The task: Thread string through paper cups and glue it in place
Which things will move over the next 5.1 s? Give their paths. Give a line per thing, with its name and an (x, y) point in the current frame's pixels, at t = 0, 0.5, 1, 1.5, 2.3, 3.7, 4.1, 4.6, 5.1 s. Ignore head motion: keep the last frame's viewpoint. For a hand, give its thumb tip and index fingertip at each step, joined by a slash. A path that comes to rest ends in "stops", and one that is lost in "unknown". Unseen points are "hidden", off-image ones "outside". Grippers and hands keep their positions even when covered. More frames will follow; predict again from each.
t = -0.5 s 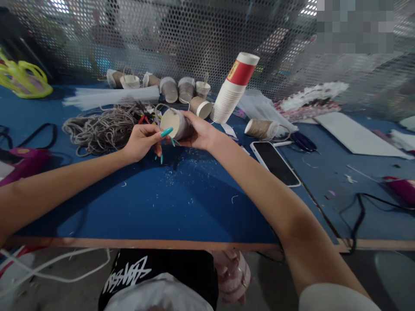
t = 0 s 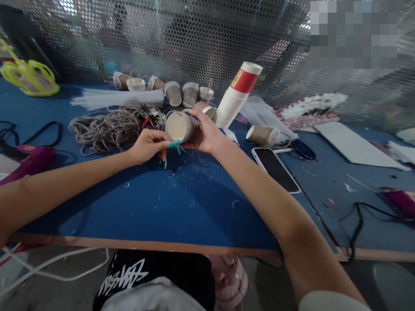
right hand: (185, 108)/(180, 120) (183, 111)/(181, 114) (182, 108)/(180, 110) (179, 106)/(177, 108) (182, 108)/(183, 118) unknown

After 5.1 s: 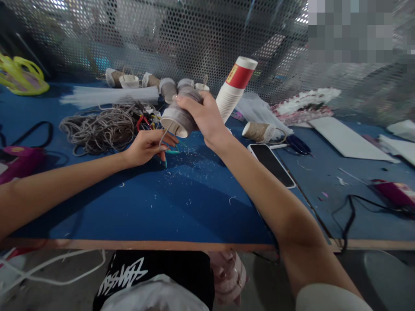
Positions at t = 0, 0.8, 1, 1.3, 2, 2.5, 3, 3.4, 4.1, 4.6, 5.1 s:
right hand: (171, 95)/(184, 100) (170, 95)/(187, 98) (170, 93)/(187, 97) (170, 93)/(187, 98) (173, 95)/(188, 98) (171, 94)/(189, 99) (172, 93)/(189, 99) (171, 94)/(187, 97) (173, 99)/(173, 104) stops

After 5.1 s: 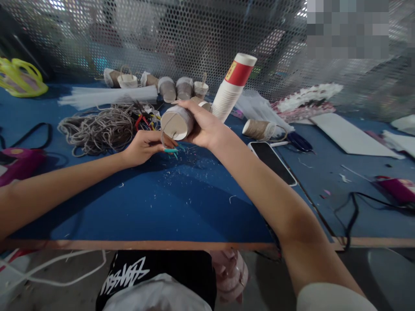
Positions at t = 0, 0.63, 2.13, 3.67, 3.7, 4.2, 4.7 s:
twine-wrapped paper cup with white trim and string loop: (178, 123) (177, 123) (174, 130) (167, 135) (167, 135) (168, 135) (170, 125)
left hand: (173, 148)/(171, 150) (170, 146)/(170, 147) (162, 149)/(162, 120) (168, 167)/(168, 118) (168, 167)/(168, 118) (169, 167)/(171, 122) (170, 167)/(143, 124)
right hand: (172, 99)/(172, 104) (173, 100)/(174, 106) (170, 109)/(171, 119) (170, 105)/(166, 120) (170, 105)/(166, 120) (168, 111)/(167, 121) (173, 95)/(171, 104)

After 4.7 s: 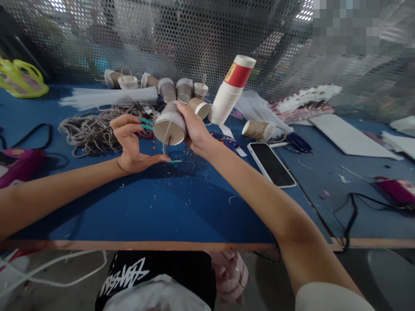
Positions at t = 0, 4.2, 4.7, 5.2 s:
left hand: (170, 168)/(144, 125) (165, 162)/(151, 115) (165, 162)/(166, 123) (167, 158)/(142, 120)

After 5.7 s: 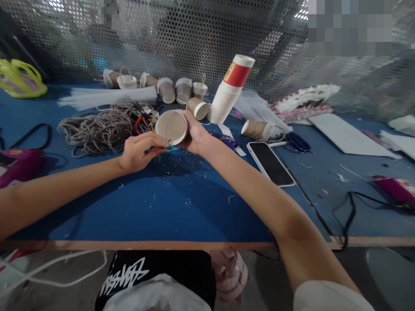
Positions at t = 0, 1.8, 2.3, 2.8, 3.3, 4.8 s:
twine-wrapped paper cup with white trim and string loop: (172, 128) (176, 115) (160, 128) (166, 137) (170, 146) (163, 134)
left hand: (165, 147)/(166, 147) (158, 137)/(131, 106) (161, 141)/(136, 101) (174, 154)/(167, 113) (146, 135)/(158, 105) (172, 149)/(156, 122)
right hand: (175, 99)/(169, 117) (187, 108)/(176, 109) (176, 127)/(171, 118) (180, 138)/(171, 125) (198, 124)/(179, 116) (172, 144)/(180, 151)

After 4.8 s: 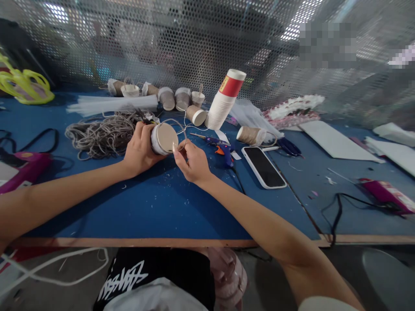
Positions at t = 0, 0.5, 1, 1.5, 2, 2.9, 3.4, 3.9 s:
left hand: (172, 153)/(157, 127) (169, 150)/(157, 127) (170, 147)/(152, 121) (165, 146)/(148, 123) (162, 142)/(148, 123) (161, 143)/(147, 122) (164, 144)/(148, 123) (164, 145)/(148, 123)

